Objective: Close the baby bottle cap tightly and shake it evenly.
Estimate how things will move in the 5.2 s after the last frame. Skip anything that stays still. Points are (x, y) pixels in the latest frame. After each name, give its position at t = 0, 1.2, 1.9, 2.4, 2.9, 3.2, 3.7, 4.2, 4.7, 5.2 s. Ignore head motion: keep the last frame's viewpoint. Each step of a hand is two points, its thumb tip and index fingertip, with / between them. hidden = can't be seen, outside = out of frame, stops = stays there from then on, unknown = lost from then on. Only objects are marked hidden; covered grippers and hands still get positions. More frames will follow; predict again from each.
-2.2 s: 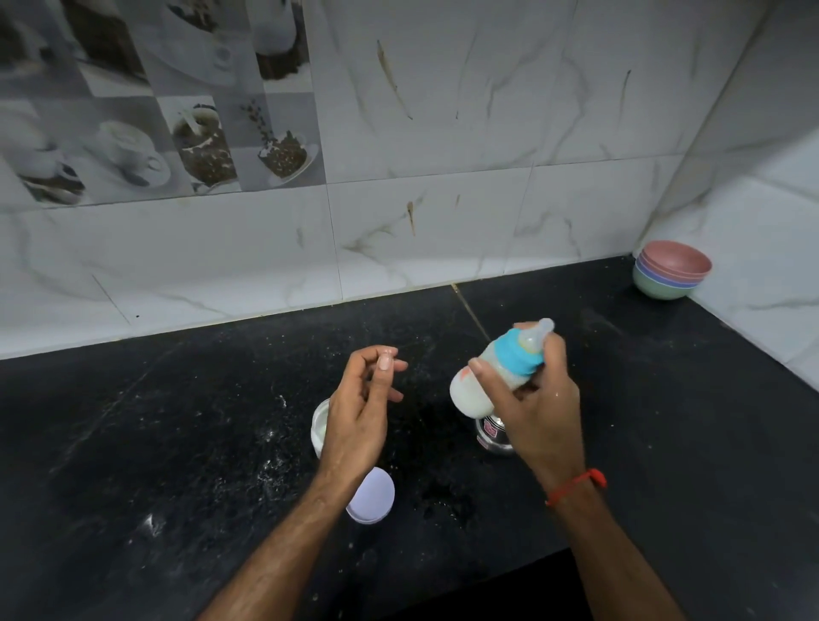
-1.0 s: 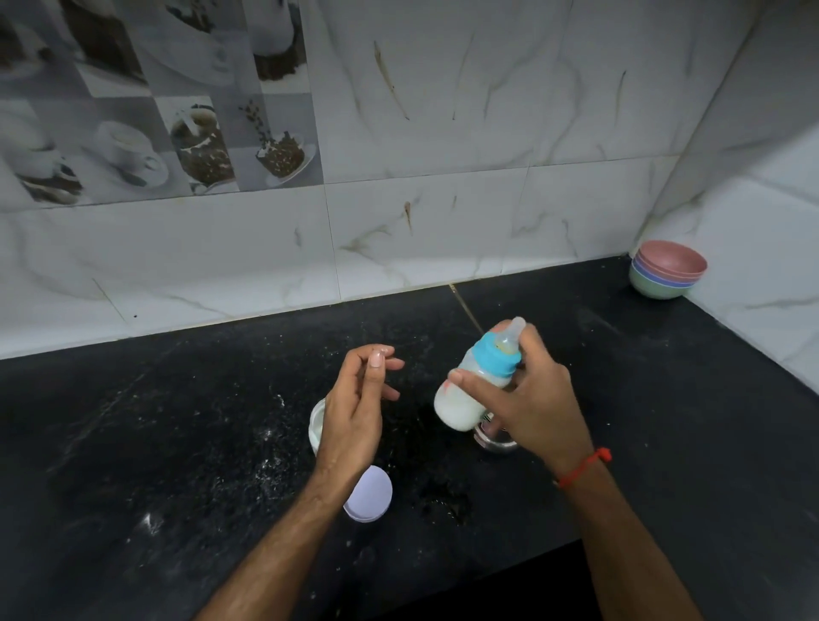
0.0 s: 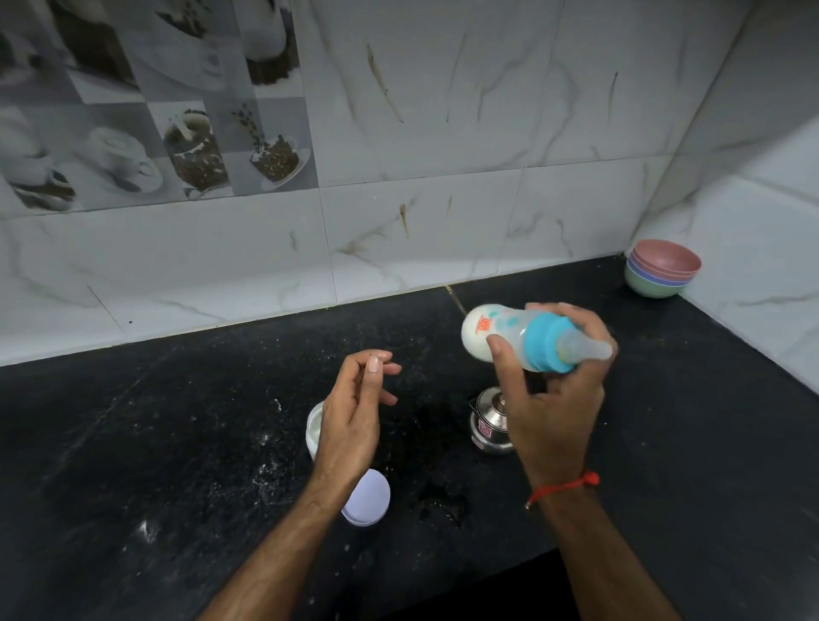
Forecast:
baby bottle with blue cap: (527, 339) (469, 378) (511, 347) (499, 352) (481, 360) (483, 361) (494, 350) (490, 360) (522, 350) (469, 394)
right hand: (486, 344)/(541, 310) (443, 372)/(485, 312) (476, 354)/(547, 305) (467, 360)/(530, 312) (456, 361)/(510, 308) (460, 363)/(518, 306) (473, 353)/(544, 302) (465, 367)/(536, 309) (478, 360)/(541, 317) (449, 391)/(495, 338)

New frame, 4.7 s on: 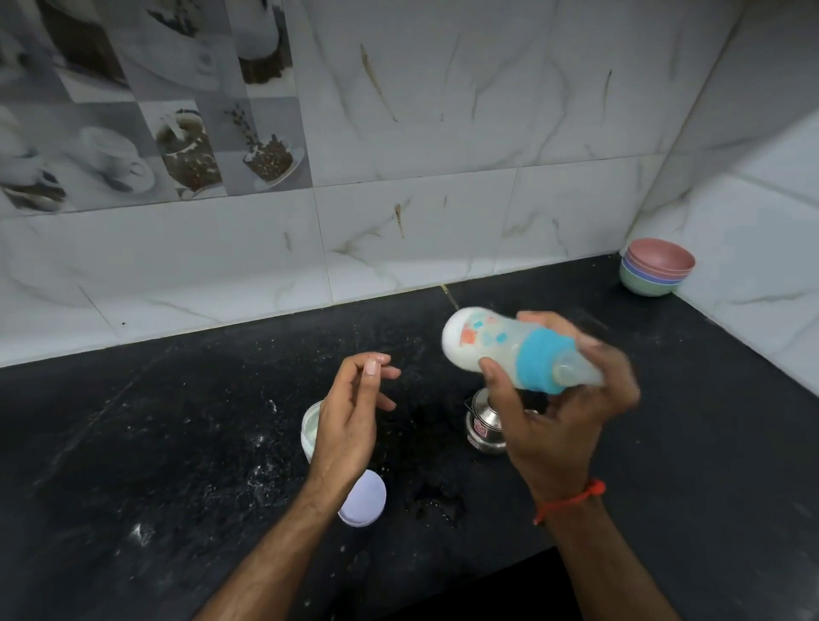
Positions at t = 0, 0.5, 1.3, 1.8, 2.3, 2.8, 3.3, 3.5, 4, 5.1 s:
baby bottle with blue cap: (516, 350) (464, 394) (460, 364) (482, 372) (486, 360) (453, 362) (480, 340) (522, 326) (456, 374) (473, 360)
left hand: (368, 362)/(386, 358) (380, 364)/(396, 361) (446, 400)/(419, 366) (372, 355)/(379, 342) (375, 361)/(383, 350) (420, 378)/(419, 362) (404, 357)/(390, 337) (384, 352)/(392, 338) (400, 352)/(437, 367) (403, 355)/(420, 351)
right hand: (472, 360)/(535, 317) (444, 392)/(490, 337) (446, 370)/(505, 297) (459, 367)/(515, 295) (463, 365)/(524, 302) (447, 373)/(500, 298) (462, 343)/(532, 271) (486, 339)/(571, 282) (439, 379)/(476, 302) (452, 364)/(497, 304)

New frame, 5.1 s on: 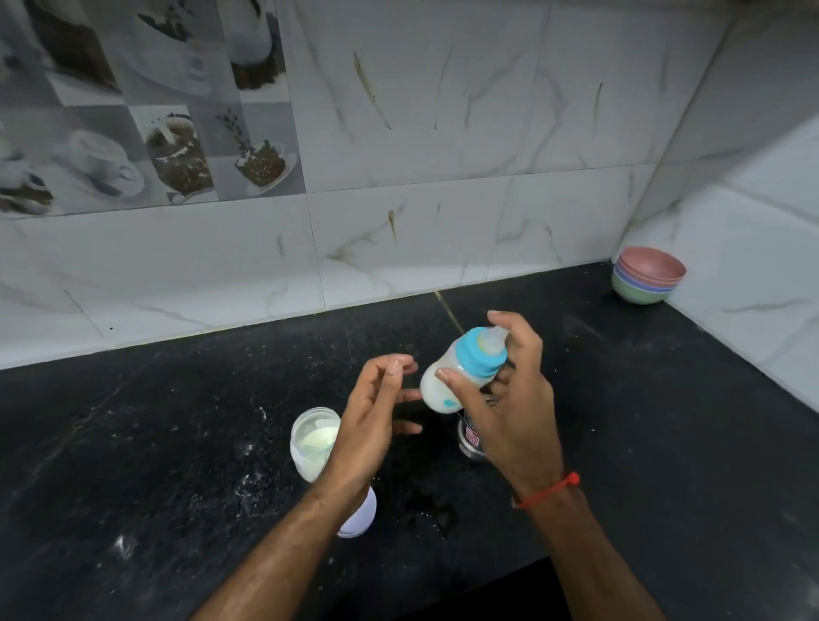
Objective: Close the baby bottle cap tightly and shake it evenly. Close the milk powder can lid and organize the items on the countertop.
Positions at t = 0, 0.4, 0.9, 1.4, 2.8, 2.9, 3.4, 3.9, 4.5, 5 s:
baby bottle with blue cap: (463, 369) (449, 364) (519, 319) (455, 376) (371, 416) (329, 427) (238, 481) (244, 495) stops
clear milk powder jar: (314, 444) (314, 444) (314, 444) (314, 444) (314, 444) (314, 444) (314, 444) (314, 444) (318, 444) (370, 436)
lavender jar lid: (358, 515) (358, 515) (358, 515) (358, 515) (358, 515) (358, 515) (341, 507) (370, 428) (338, 412) (388, 406)
left hand: (393, 364)/(411, 359) (428, 383)/(415, 354) (369, 356)/(376, 348) (381, 359)/(393, 354) (386, 443)/(364, 396) (353, 447)/(321, 408) (261, 489)/(228, 469) (285, 506)/(192, 464) (356, 459)/(313, 416) (408, 474)/(355, 379)
right hand: (442, 373)/(487, 312) (431, 368)/(472, 299) (483, 338)/(571, 283) (440, 378)/(482, 314) (397, 395)/(404, 358) (395, 410)/(397, 385) (331, 536)/(345, 471) (362, 443)/(384, 402) (337, 435)/(356, 401) (398, 433)/(383, 367)

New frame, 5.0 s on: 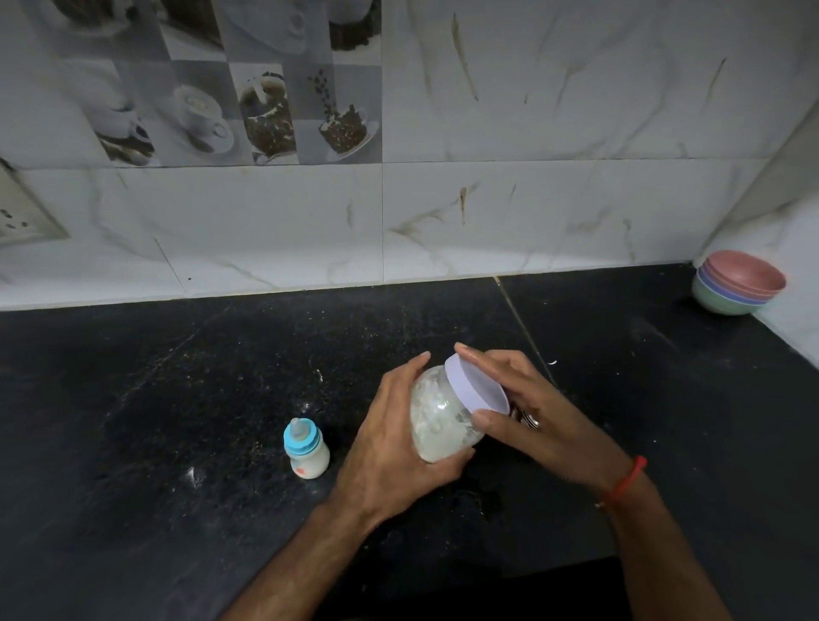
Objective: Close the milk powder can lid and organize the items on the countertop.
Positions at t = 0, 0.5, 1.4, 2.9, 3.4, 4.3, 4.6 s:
baby bottle with blue cap: (306, 449) (306, 449) (306, 449) hidden (310, 437) (442, 361) (437, 369)
clear milk powder jar: (444, 415) (466, 428) (469, 440) (420, 403) (357, 384) (362, 379) (362, 379)
lavender jar lid: (476, 388) (511, 412) (517, 421) (433, 375) (358, 357) stops
left hand: (474, 457)/(430, 356) (485, 478)/(471, 373) (487, 488)/(480, 385) (386, 431)/(343, 378) (331, 443)/(308, 412) (423, 410)/(397, 371) (414, 399)/(395, 366)
right hand: (472, 415)/(461, 347) (501, 444)/(484, 369) (489, 444)/(479, 369) (413, 388)/(425, 347) (350, 381)/(360, 345) (431, 373)/(447, 347) (430, 393)/(456, 344)

